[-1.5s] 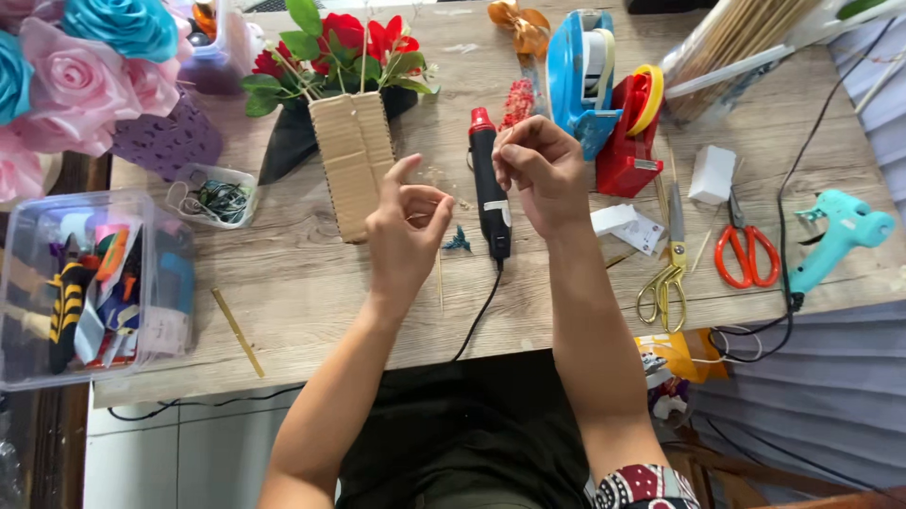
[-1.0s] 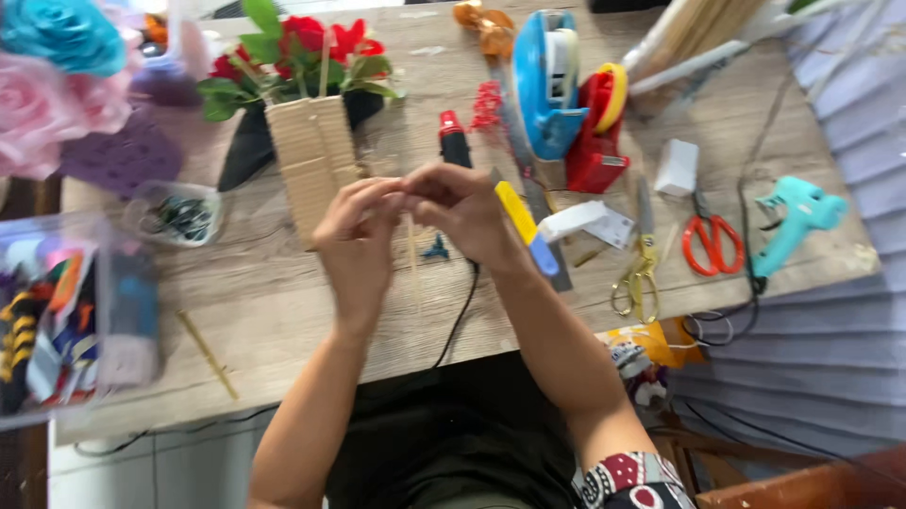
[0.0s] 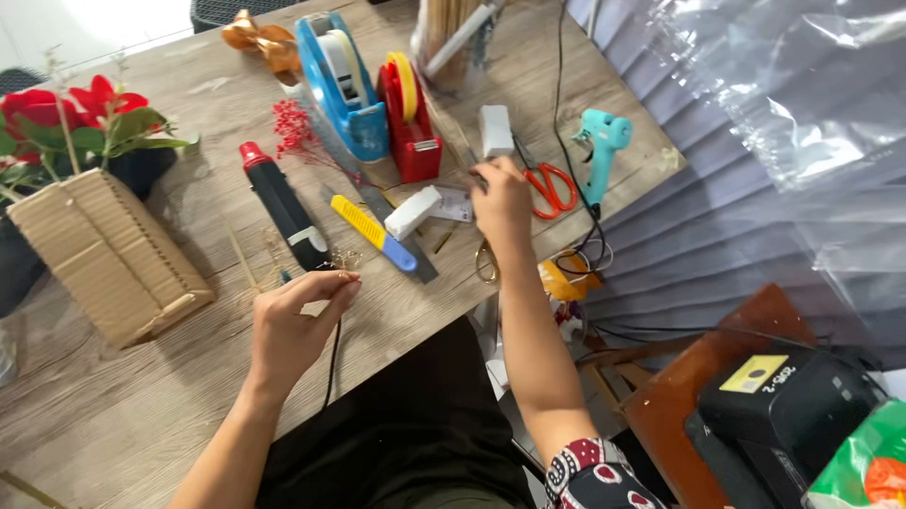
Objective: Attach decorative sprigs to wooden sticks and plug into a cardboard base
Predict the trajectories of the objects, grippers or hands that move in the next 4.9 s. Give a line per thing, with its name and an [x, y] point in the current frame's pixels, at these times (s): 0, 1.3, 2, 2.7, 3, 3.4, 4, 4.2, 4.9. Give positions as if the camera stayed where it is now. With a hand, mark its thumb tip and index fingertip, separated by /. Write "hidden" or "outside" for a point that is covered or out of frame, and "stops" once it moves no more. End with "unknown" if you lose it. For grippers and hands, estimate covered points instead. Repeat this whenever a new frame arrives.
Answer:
small gold decorative sprig: [341, 260] [305, 256] [59, 273] outside [11, 279] [26, 270] [180, 199] [254, 197] [277, 204]
thin wooden stick: [466, 146] [459, 124] [238, 289] [125, 252] [120, 279] [145, 292] [266, 314] [288, 305] [318, 296]
left hand: [355, 286]/[356, 284] [327, 278]/[324, 272] [120, 271]/[116, 272] [34, 284]/[36, 277] [78, 270]/[70, 260] [88, 267]/[76, 254] [220, 224]/[224, 213] [264, 229]/[263, 216] [295, 229]/[297, 220]
right hand: [469, 183]/[471, 176] [487, 145]/[491, 150] [311, 304]/[314, 303] [183, 255]/[167, 242] [174, 279]/[149, 279] [197, 296]/[175, 299] [292, 168]/[284, 166] [413, 122]/[421, 114] [430, 128]/[435, 127]

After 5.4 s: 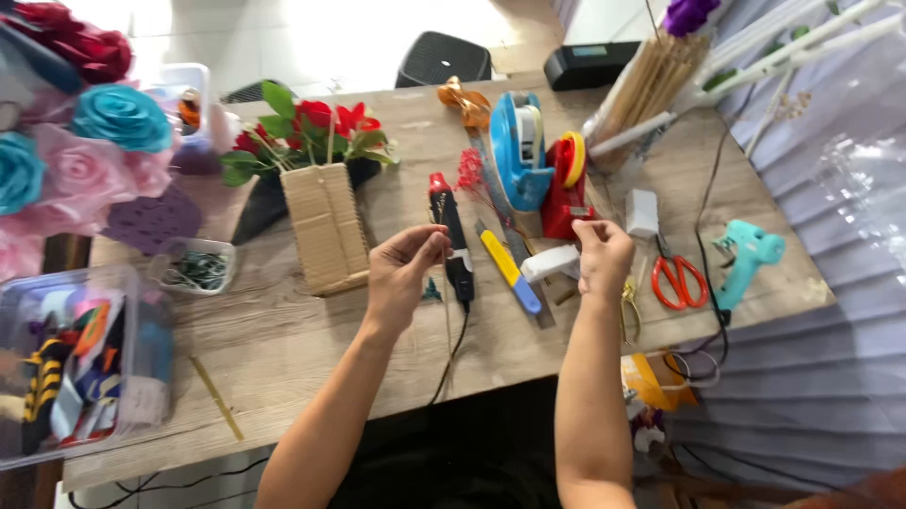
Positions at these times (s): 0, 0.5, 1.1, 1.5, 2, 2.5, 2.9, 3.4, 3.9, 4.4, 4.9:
small gold decorative sprig: [440, 209] [374, 192] [414, 242] [416, 252] [419, 255] [418, 256] [417, 254] [419, 250] [419, 251] [420, 251] [425, 236]
thin wooden stick: [447, 297] [419, 290] [403, 270] [399, 282] [401, 277] [400, 269] [404, 254] [414, 225] [414, 219] [415, 221] [422, 255]
left hand: [440, 235]/[442, 229] [387, 221]/[390, 215] [404, 230]/[406, 222] [405, 226]/[401, 218] [416, 232]/[412, 223] [415, 235]/[411, 225] [416, 237]/[414, 222] [410, 235]/[389, 208] [410, 236]/[408, 221] [412, 236]/[409, 220] [426, 238]/[414, 223]
right hand: [573, 223]/[580, 227] [504, 189]/[508, 189] [424, 217]/[425, 217] [418, 231]/[420, 228] [416, 234]/[419, 235] [417, 232]/[422, 237] [415, 224]/[421, 230] [414, 220]/[422, 225] [413, 225]/[419, 225] [415, 229]/[418, 220] [431, 221]/[432, 215]

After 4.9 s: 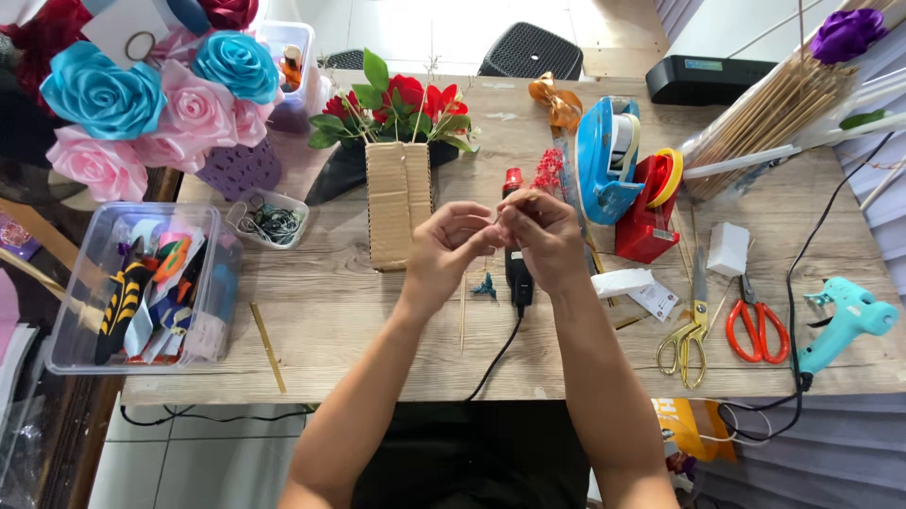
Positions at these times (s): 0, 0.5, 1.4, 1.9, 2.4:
small gold decorative sprig: [497, 229] [502, 214] [502, 216] [466, 194] [424, 168]
thin wooden stick: [490, 247] [489, 253] [477, 285] [470, 278] [452, 259]
left hand: [499, 231]/[489, 214] [494, 226]/[502, 226] [490, 226]/[507, 233] [463, 211]/[488, 226] [428, 189]/[442, 182]
right hand: [506, 214]/[508, 208] [508, 207]/[504, 193] [509, 208]/[503, 208] [512, 205]/[498, 203] [453, 246]/[447, 249]

